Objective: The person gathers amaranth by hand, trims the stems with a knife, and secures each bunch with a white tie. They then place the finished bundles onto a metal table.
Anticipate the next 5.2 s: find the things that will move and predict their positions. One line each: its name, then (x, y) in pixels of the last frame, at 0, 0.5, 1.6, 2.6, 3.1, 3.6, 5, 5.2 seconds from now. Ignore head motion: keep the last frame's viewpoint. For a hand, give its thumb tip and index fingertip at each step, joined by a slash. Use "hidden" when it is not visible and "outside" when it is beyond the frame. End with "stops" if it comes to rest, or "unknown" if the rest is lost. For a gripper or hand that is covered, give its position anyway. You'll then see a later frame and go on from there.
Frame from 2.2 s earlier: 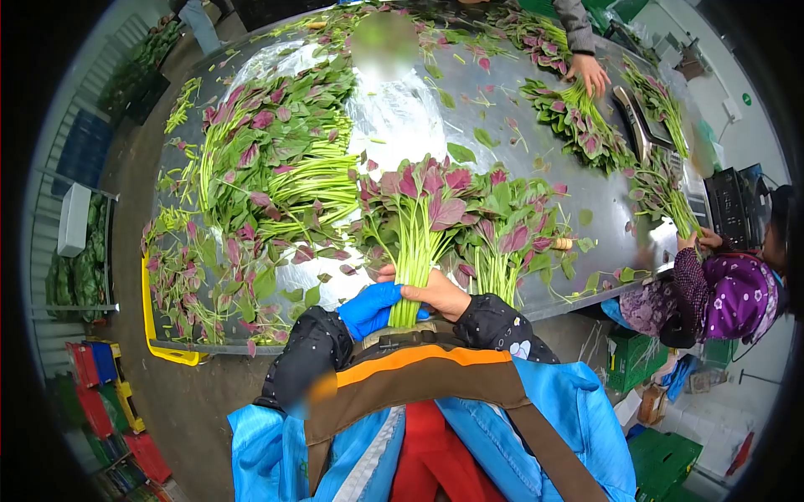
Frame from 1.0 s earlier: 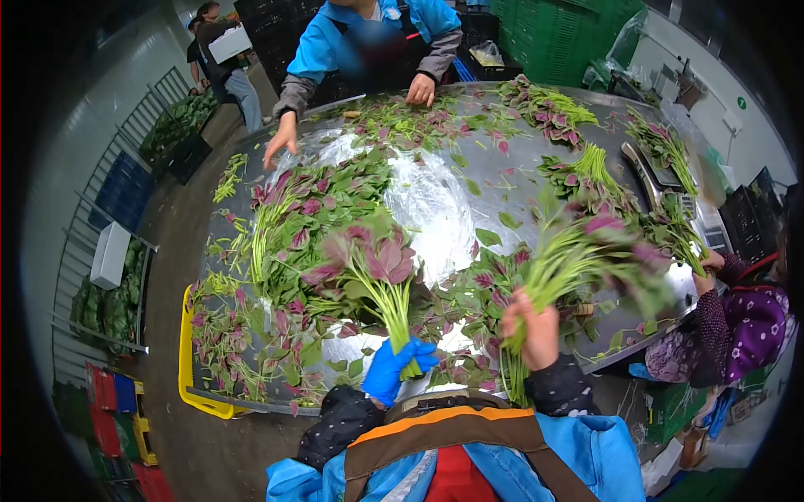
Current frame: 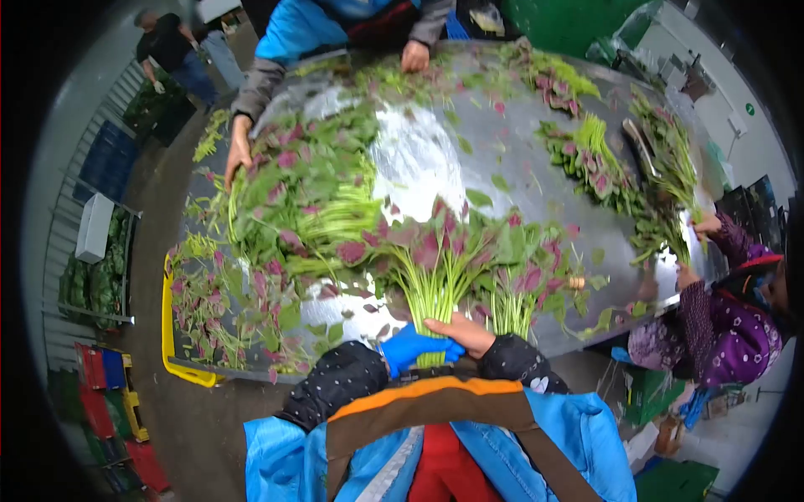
amaranth bunch: (433, 270) (423, 271) (418, 274) (410, 269) (401, 258) (404, 259) (417, 272) (409, 271)
left hand: (450, 340)/(456, 334) (446, 349)/(450, 334) (442, 347)/(447, 334) stops
right hand: (427, 320)/(418, 314) (465, 302)/(455, 305) (454, 298)/(455, 292) (470, 354)/(473, 351) (401, 285)/(408, 272) (408, 294)/(411, 287) (450, 354)/(437, 350) (478, 329)/(471, 311)

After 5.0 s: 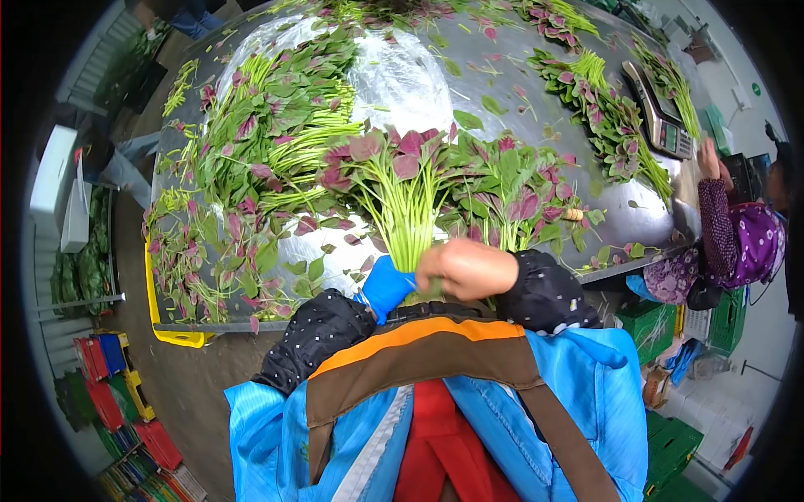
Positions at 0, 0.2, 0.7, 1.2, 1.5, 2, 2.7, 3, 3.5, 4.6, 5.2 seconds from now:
amaranth bunch: (402, 195) (394, 192) (408, 171) (622, 199) (616, 206) stops
amaranth bunch: (509, 201) (509, 201) (509, 201) (509, 201) (509, 201) (509, 201) (507, 205) (522, 189) (476, 206) (502, 245) (544, 259)
left hand: (429, 272)/(428, 261) (431, 273)/(435, 261) (443, 287)/(447, 262) (442, 273)/(447, 269) (441, 272)/(445, 268) (440, 270)/(444, 268) (439, 275)/(444, 274) (463, 260)/(467, 249) (484, 254)/(482, 251) (382, 131)/(400, 107) (409, 203)/(414, 183)
right hand: (443, 286)/(428, 282) (473, 257)/(465, 236) (416, 241)/(418, 230) (614, 234)/(613, 233) (609, 240)/(612, 238) (568, 261)/(570, 261) (497, 270)/(521, 247) (507, 240)/(506, 224) (445, 269)/(439, 261) (498, 264)/(501, 242) (533, 273)/(510, 253)

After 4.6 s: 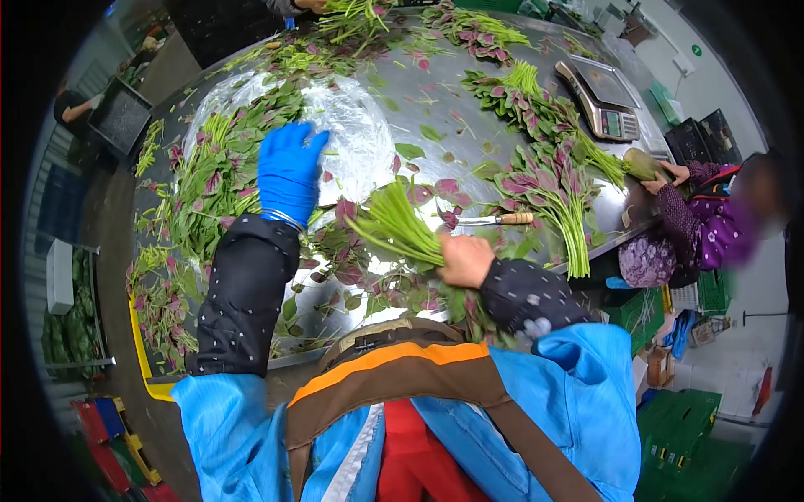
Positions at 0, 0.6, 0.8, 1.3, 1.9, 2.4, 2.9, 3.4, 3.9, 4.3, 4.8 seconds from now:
amaranth bunch: (452, 257) (482, 259) (464, 268) (432, 280) (445, 312) (381, 207) (374, 222) (374, 219) (372, 223) (359, 234) (352, 222)
left hand: (321, 171)/(331, 148) (351, 228)/(352, 211) (410, 252)/(415, 233) (342, 180)/(348, 176) (371, 347)/(400, 307) (397, 269)/(401, 267) (389, 291)/(390, 274) (367, 285)/(371, 272) (382, 282)/(382, 262) (393, 297)/(399, 285) (398, 296)/(398, 282)
right hand: (450, 274)/(450, 254) (478, 272)/(456, 260) (476, 282)/(450, 283) (461, 309)/(433, 303) (459, 339)/(435, 337) (450, 195)/(445, 195) (393, 265)/(386, 268) (411, 247)/(411, 252) (392, 257)/(385, 259) (372, 267)/(368, 270) (369, 243)/(374, 240)

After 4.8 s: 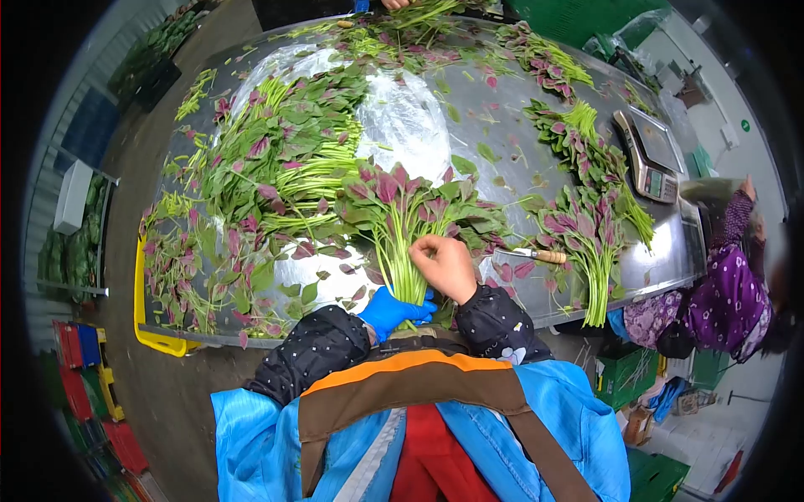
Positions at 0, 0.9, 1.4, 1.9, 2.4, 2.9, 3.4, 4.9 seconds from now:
amaranth bunch: (404, 226) (406, 223) (399, 229) (404, 227) (409, 228) (404, 228) (403, 224) (421, 227)
right hand: (416, 251)/(420, 249) (430, 323)/(430, 320) (405, 243)/(416, 223) (416, 247)/(427, 245) (419, 322)/(422, 316) (415, 258)/(420, 236) (412, 262)/(412, 262) (433, 256)/(435, 253)

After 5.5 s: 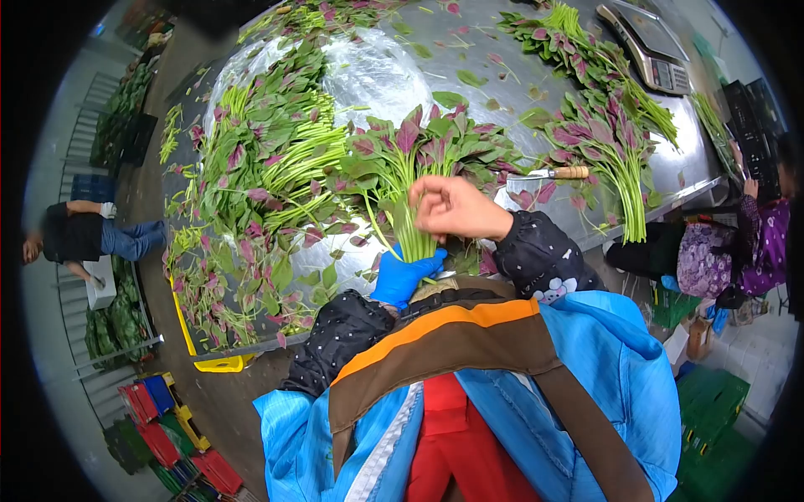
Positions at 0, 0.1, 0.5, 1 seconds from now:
right hand: (420, 230)/(412, 213) (408, 214)/(407, 190) (417, 263)/(417, 261) (484, 165)/(483, 154)

